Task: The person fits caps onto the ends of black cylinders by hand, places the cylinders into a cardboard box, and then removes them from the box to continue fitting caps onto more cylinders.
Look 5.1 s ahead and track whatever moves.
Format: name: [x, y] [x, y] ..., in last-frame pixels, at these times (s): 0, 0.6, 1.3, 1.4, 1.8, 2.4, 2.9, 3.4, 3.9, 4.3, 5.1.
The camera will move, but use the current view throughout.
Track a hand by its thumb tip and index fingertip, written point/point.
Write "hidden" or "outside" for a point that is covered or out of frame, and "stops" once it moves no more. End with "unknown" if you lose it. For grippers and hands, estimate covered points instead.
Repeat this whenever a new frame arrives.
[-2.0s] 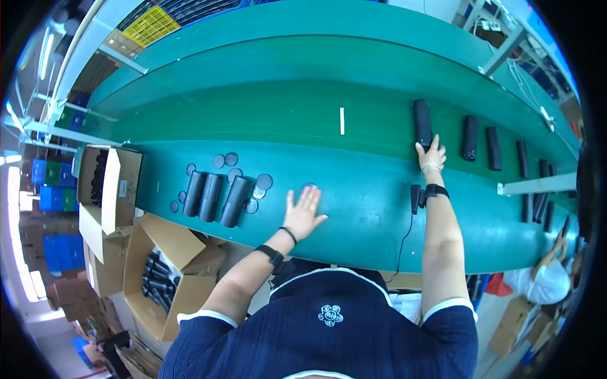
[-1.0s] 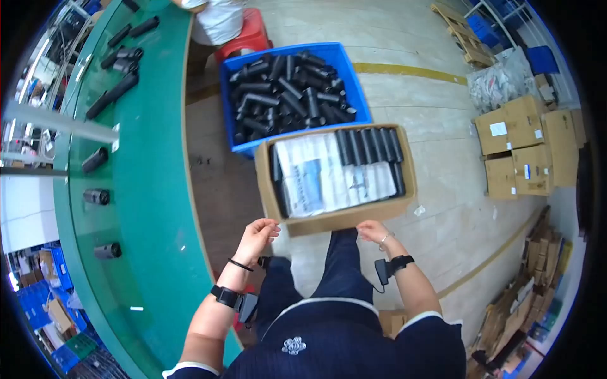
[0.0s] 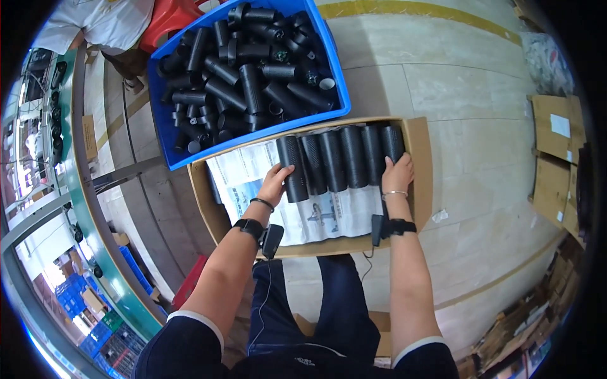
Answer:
bunch of black cylinders: [341, 159] [334, 160] [312, 191] [301, 205] [157, 318] [137, 348] [145, 344] [152, 333] [147, 342] stops
left hand: [293, 166]/[292, 162] [309, 164]/[309, 155] [293, 191]/[308, 191] [281, 207]/[297, 206] [155, 313]/[168, 301] [143, 346]/[144, 338] [160, 350]/[161, 342] [169, 341]/[176, 342] [122, 348]/[119, 342] [118, 352]/[120, 347] [120, 345]/[111, 341]
right hand: [386, 157]/[401, 154] [356, 167]/[366, 139] [330, 198]/[328, 174] [318, 214]/[317, 188] [163, 321]/[164, 297] [133, 341]/[136, 332] [135, 331]/[137, 317] [140, 312]/[132, 296] [114, 305]/[118, 300] [129, 310]/[130, 306] [93, 299]/[93, 300]

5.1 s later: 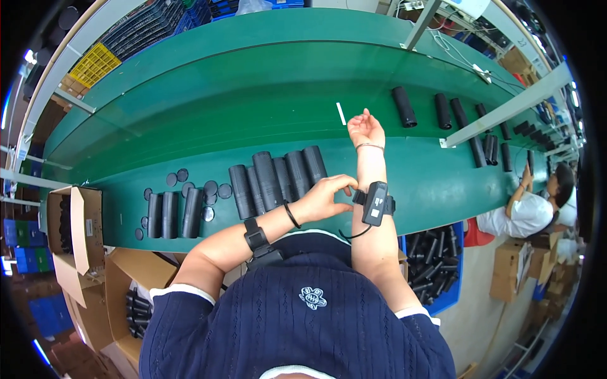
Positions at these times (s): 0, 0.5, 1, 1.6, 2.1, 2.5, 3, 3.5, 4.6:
black cylinder: hidden hidden hidden hidden hidden hidden hidden [319, 173] [342, 179]
left hand: [350, 208]/[358, 187] [344, 224]/[344, 217] [342, 211]/[347, 208] [360, 207]/[349, 212] [338, 192]/[337, 196] [351, 204]/[353, 209] [351, 190]/[348, 184] [269, 168]/[272, 170] [350, 194]/[346, 168]
right hand: [371, 115]/[366, 109] [361, 123]/[356, 117] [368, 122]/[359, 114] [378, 122]/[370, 112] [384, 128]/[381, 121] [380, 125]/[375, 118] [339, 130]/[339, 131] [328, 170]/[336, 165] [354, 173]/[349, 169]

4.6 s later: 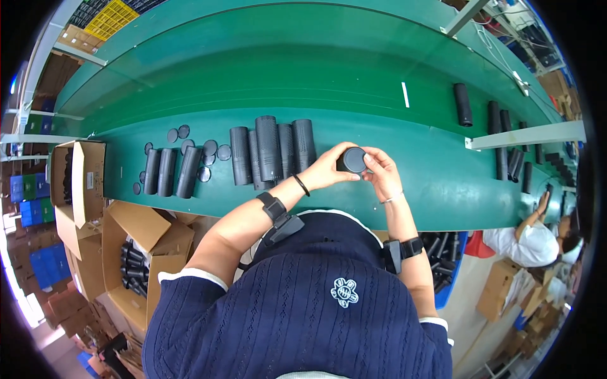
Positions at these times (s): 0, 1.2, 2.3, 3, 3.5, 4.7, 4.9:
black cylinder: [351, 161] [368, 134] [406, 78] stops
black cylinder: [304, 145] [304, 145] [340, 167] [352, 144] [380, 107] [408, 87] [408, 87]
black cylinder: [286, 151] [286, 151] [286, 151] [286, 151] [310, 162] [323, 145] [326, 144]
left hand: [357, 179]/[358, 149] [336, 116]/[325, 107] [351, 182]/[350, 155] [344, 161]/[349, 134] [326, 144]/[306, 121] [332, 162]/[330, 131] [337, 163]/[335, 132]
right hand: [366, 157]/[362, 151] [360, 155]/[377, 133] [354, 166]/[354, 159] [366, 167]/[367, 137] [380, 123]/[394, 106] [332, 168]/[332, 139] [338, 167]/[336, 138]

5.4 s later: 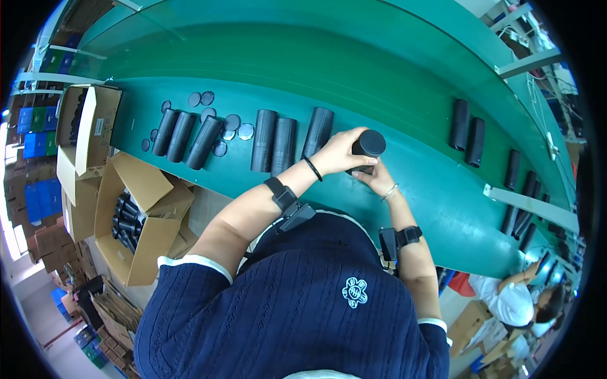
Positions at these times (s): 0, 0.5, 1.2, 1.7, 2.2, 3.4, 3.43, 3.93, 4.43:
black cylinder: [366, 152] [399, 115] [432, 117] stops
black cylinder: [318, 134] [319, 139] [354, 150] [340, 159] [330, 177] [261, 190] [258, 190] [233, 190] [230, 181]
round black cap: hidden hidden [360, 145] [350, 145] hidden hidden hidden hidden [254, 155]
left hand: [373, 165]/[373, 135] [344, 134]/[315, 98] [360, 166]/[354, 133] [348, 149]/[353, 135] [356, 176]/[351, 146] [283, 202]/[275, 176] [279, 201]/[271, 177] [256, 200]/[251, 173] [246, 194]/[240, 169]
right hand: [353, 176]/[362, 147] [389, 139]/[408, 127] [368, 145]/[365, 139] [356, 152]/[354, 137] [367, 161]/[360, 149] [291, 189]/[285, 168] [288, 188]/[281, 168] [262, 187]/[257, 168] [251, 151]/[247, 148]

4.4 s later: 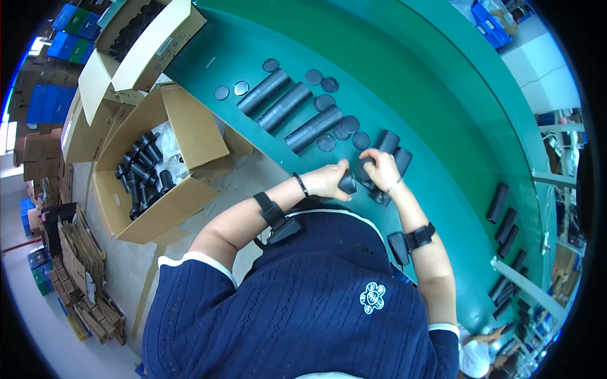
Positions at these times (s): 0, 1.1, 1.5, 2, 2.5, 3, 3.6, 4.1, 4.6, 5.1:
black cylinder: [340, 184] [408, 207] [442, 226] [445, 234] [443, 233] [441, 231] [456, 214] [492, 189] [513, 214] [513, 214]
black cylinder: [394, 173] [394, 173] [394, 173] [394, 173] [394, 173] [394, 173] [394, 173] [400, 192] [436, 205] [434, 205]
round black cap: [365, 168] [351, 158] stops
round black cap: [361, 140] [428, 200] [461, 241] [443, 233] [442, 234] [433, 232] [450, 193] hidden hidden hidden
left hand: [346, 202]/[343, 173] [407, 216]/[423, 197] [430, 236]/[443, 215] [429, 245]/[443, 223] [436, 244]/[439, 227] [430, 239]/[443, 216] [454, 184]/[457, 184] [410, 190]/[419, 170] [428, 218]/[441, 193] [440, 217]/[440, 192]
right hand: [367, 164]/[362, 158] [442, 205]/[424, 185] [465, 251]/[464, 227] [434, 244]/[449, 224] [431, 246]/[446, 227] [438, 232]/[439, 221] [422, 226]/[438, 202] [482, 199]/[494, 198] [444, 206]/[442, 200] [448, 204]/[446, 199]

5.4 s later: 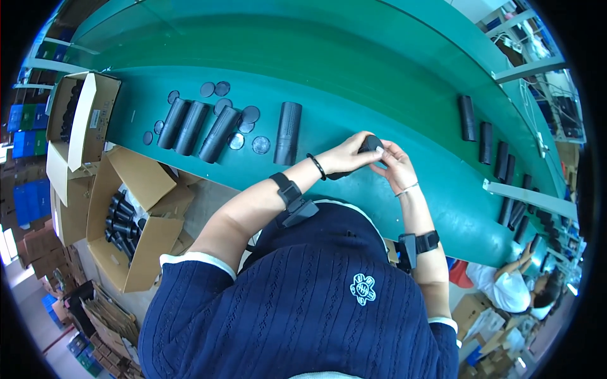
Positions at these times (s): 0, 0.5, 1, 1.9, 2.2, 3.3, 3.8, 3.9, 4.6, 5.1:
black cylinder: [356, 156] [348, 165] [323, 172] [279, 174] [257, 173] [208, 176] [215, 175] [227, 170] [354, 166] [351, 167]
round black cap: [261, 145] [261, 145] [261, 145] [261, 145] [261, 145] [257, 148] [258, 139] [273, 136] [370, 166] [367, 167]
round black cap: [374, 144] hidden hidden hidden hidden hidden [269, 129] stops
left hand: [377, 155]/[373, 138] [375, 178]/[363, 151] [356, 187]/[345, 158] [319, 191]/[311, 161] [304, 185]/[292, 156] [234, 161]/[231, 147] [250, 168]/[256, 147] [263, 169]/[273, 145] [359, 186]/[369, 155] [366, 186]/[371, 158]
right hand: [380, 148]/[377, 142] [378, 159]/[374, 147] [361, 174]/[356, 154] [328, 171]/[321, 156] [308, 170]/[301, 152] [267, 139]/[266, 138] [273, 130]/[273, 124] [289, 136]/[287, 123] [369, 180]/[374, 152] [365, 184]/[370, 157]

